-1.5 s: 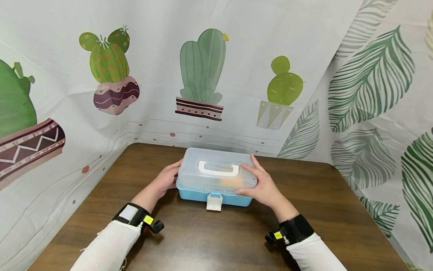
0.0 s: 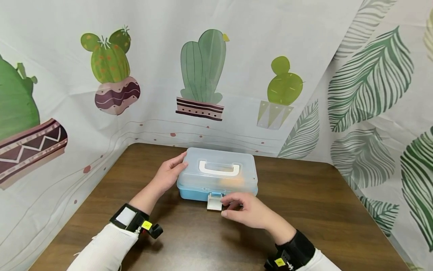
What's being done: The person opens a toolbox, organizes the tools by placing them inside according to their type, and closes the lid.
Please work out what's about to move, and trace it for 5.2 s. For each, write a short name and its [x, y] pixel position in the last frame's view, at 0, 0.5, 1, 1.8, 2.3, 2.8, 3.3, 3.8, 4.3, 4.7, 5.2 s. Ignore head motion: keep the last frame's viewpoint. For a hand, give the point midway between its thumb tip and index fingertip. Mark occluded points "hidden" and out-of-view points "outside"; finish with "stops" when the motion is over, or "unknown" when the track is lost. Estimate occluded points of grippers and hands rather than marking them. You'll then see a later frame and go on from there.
right hand: [219, 206] [216, 208] [216, 209] [218, 202] [218, 197] [218, 197] [219, 197] [219, 198] [217, 189] [216, 183] [217, 185]

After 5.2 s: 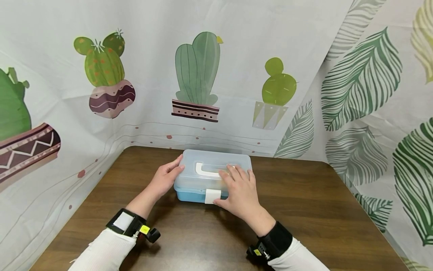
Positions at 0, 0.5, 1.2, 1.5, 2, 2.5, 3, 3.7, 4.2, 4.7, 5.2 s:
blue toolbox with translucent lid: [214, 178] [215, 178] [214, 178] [215, 178] [215, 178] [215, 178] [213, 177] [202, 172] [190, 169] [178, 165] [166, 162]
right hand: [214, 186] [214, 187] [215, 186] [215, 186] [228, 173] [241, 177] [239, 178] [227, 174] [216, 169] [204, 166] [192, 162]

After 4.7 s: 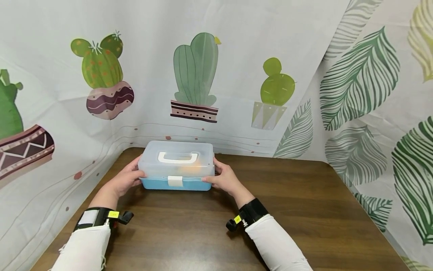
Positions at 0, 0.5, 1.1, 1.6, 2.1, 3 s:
blue toolbox with translucent lid: [177, 166] [165, 163] [160, 161] stops
left hand: [144, 164] [133, 161] [127, 161] stops
right hand: [203, 166] [191, 163] [187, 162] [187, 162] [189, 163] [190, 166]

